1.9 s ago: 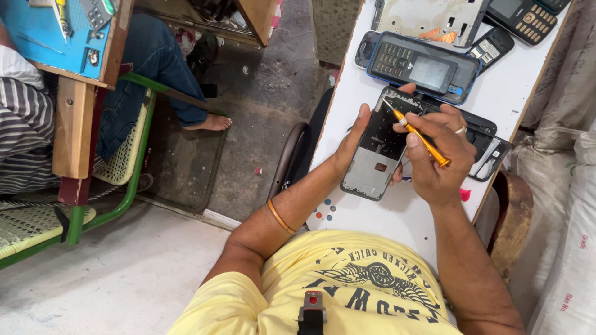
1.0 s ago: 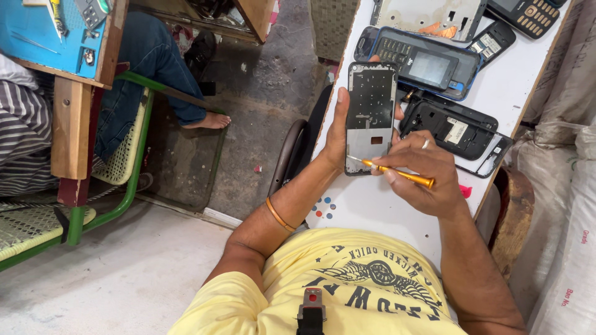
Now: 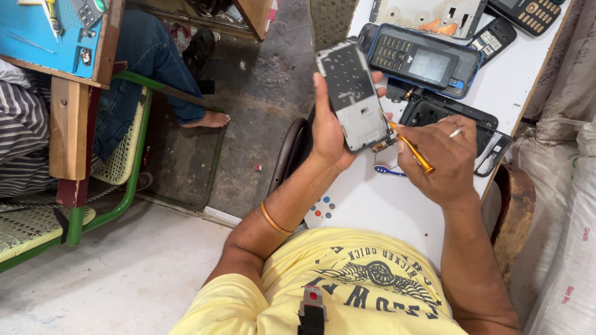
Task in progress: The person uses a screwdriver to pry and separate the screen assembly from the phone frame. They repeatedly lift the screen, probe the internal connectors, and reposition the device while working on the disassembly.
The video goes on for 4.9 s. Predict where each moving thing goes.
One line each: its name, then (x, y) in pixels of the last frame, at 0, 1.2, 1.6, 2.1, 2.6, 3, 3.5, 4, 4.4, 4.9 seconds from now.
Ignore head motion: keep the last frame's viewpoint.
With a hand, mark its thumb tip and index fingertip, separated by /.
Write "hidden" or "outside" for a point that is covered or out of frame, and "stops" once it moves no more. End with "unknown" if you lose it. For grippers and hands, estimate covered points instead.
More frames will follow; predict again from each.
black and silver smartphone frame: (353, 96) (385, 136) (383, 134) (383, 133) (385, 134) (386, 135) (386, 136) (382, 138) (392, 145) (386, 140)
orange precision screwdriver: (410, 146) (435, 131) (442, 129) (441, 129) (444, 130) (440, 130) (440, 129) (448, 129) (444, 133) (448, 135)
left hand: (312, 79)/(364, 66) (357, 99)/(391, 78) (353, 98)/(387, 78) (352, 97)/(394, 91) (354, 101)/(388, 81) (353, 101)/(384, 83) (355, 104)/(389, 85) (354, 104)/(394, 91) (367, 111)/(400, 95) (360, 109)/(393, 88)
right hand: (402, 141)/(400, 130) (433, 130)/(432, 119) (437, 128)/(438, 113) (436, 129)/(436, 116) (441, 129)/(440, 115) (437, 129)/(436, 116) (437, 129)/(436, 115) (442, 129)/(440, 119) (441, 131)/(439, 120) (447, 135)/(444, 122)

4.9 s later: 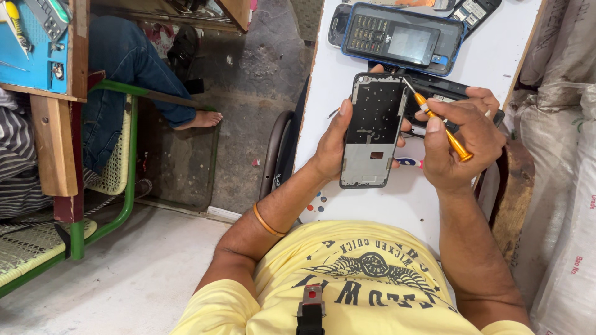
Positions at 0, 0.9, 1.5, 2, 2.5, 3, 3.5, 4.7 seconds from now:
black and silver smartphone frame: (373, 130) (374, 131) (364, 125) (375, 139) (379, 144) (379, 144) (377, 141) (373, 145)
orange precision screwdriver: (436, 119) (436, 119) (434, 133) (428, 130) (417, 132) (420, 134) (432, 136) (403, 147)
left hand: (341, 100)/(378, 74) (342, 106)/(375, 72) (332, 93)/(376, 82) (344, 107)/(384, 83) (353, 112)/(392, 88) (355, 115)/(391, 89) (348, 113)/(388, 81) (342, 118)/(389, 88)
right hand: (435, 119)/(431, 106) (435, 118)/(431, 106) (430, 125)/(423, 118) (425, 128)/(423, 116) (414, 132)/(411, 120) (419, 131)/(416, 119) (429, 132)/(425, 119) (399, 144)/(394, 135)

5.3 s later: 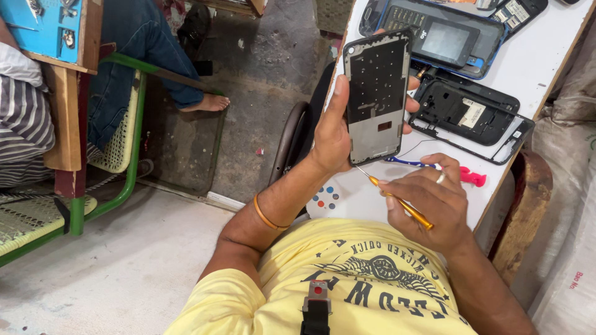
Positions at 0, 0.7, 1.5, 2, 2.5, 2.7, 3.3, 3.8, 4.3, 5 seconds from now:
black and silver smartphone frame: (376, 98) (355, 90) (410, 143) (404, 139) (403, 140) (404, 141) (406, 142) (407, 142) (390, 117) (388, 109)
orange precision screwdriver: (394, 197) (427, 187) (470, 141) (475, 142) (469, 139) (466, 138) (472, 140) (485, 150) (444, 179) (425, 199)
left hand: (337, 77)/(391, 62) (310, 75)/(372, 60) (377, 111)/(433, 117) (373, 107)/(429, 109) (373, 108)/(428, 110) (373, 108)/(428, 110) (374, 111)/(429, 112) (386, 127)/(423, 117) (359, 103)/(406, 89) (353, 77)/(412, 79)
right hand: (390, 194)/(384, 187) (425, 185)/(422, 176) (464, 138)/(466, 121) (469, 140)/(477, 128) (460, 133)/(468, 122) (455, 133)/(464, 124) (462, 132)/(471, 123) (469, 138)/(481, 132) (432, 171)/(434, 168) (412, 193)/(414, 187)

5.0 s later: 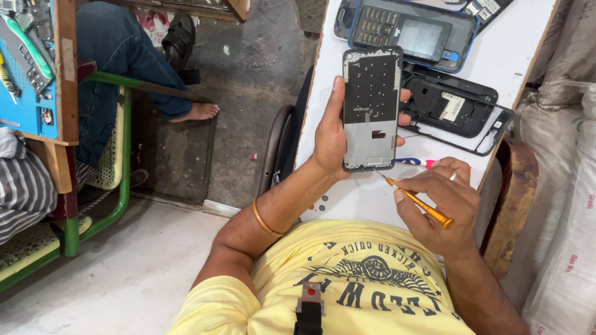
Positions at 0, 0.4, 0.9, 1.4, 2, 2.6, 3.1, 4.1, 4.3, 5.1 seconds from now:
black and silver smartphone frame: (372, 109) (388, 116) (394, 138) (396, 162) (399, 159) (400, 158) (401, 157) (398, 158) (399, 158) (368, 124)
orange precision screwdriver: (413, 198) (397, 197) (397, 192) (451, 148) (436, 153) (443, 153) (440, 152) (439, 156) (441, 155) (455, 147)
left hand: (334, 78)/(393, 77) (357, 80)/(413, 90) (369, 102)/(415, 121) (374, 122)/(423, 139) (373, 122)/(416, 136) (373, 124)/(417, 142) (373, 124)/(417, 140) (372, 124)/(416, 140) (373, 124)/(417, 141) (330, 91)/(393, 91)
right hand: (400, 193)/(401, 186) (379, 193)/(379, 186) (376, 191)/(377, 185) (430, 137)/(440, 131) (418, 144)/(427, 140) (427, 144)/(435, 139) (424, 144)/(432, 137) (424, 147)/(434, 140) (428, 146)/(437, 138) (443, 145)/(442, 134)

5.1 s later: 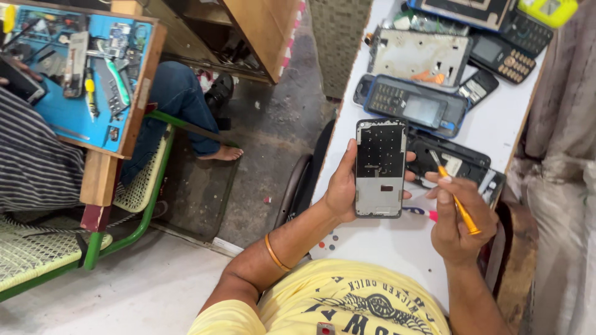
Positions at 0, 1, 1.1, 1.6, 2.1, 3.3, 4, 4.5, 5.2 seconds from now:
black and silver smartphone frame: (380, 168) (398, 149) (407, 143) (403, 144) (405, 145) (434, 131) (438, 131) (437, 130) (409, 138)
orange precision screwdriver: (453, 193) (430, 181) (432, 177) (431, 177) (432, 178) (450, 174) (454, 174) (455, 175) (437, 179)
left hand: (350, 139)/(402, 143) (361, 128)/(400, 134) (369, 130)/(400, 137) (373, 137)/(398, 140) (371, 134)/(398, 140) (385, 146)/(402, 139) (387, 150)/(397, 146) (388, 151)/(398, 147) (410, 177)/(395, 120)
right hand: (444, 190)/(442, 181) (415, 180)/(409, 175) (421, 178)/(417, 174) (416, 179)/(415, 177) (418, 179)/(416, 177) (437, 172)/(434, 167) (440, 173)/(437, 167) (443, 173)/(438, 165) (404, 188)/(417, 177)

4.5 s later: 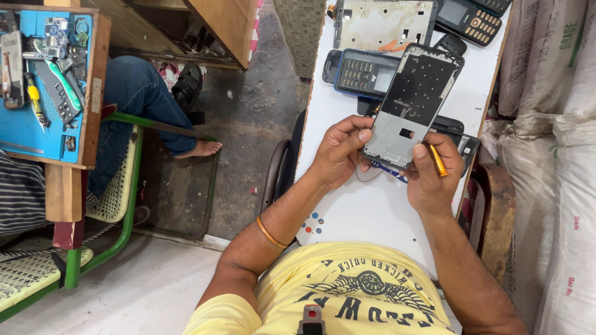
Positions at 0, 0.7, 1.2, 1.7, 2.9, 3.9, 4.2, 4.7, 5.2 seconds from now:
black and silver smartphone frame: (412, 105) (384, 116) (362, 133) (352, 136) (355, 128) (351, 123) stops
orange precision screwdriver: (432, 148) (415, 155) (380, 166) (393, 179) (410, 171) (401, 177) stops
left hand: (364, 131)/(374, 126) (389, 155)/(369, 99) (340, 134)/(377, 112) (319, 118)/(373, 110) (322, 114)/(373, 106) (317, 110)/(369, 100) stops
right hand: (420, 147)/(416, 140) (384, 167)/(396, 154) (350, 182)/(362, 171) (385, 189)/(377, 165) (403, 172)/(399, 159) (397, 173)/(387, 163) stops

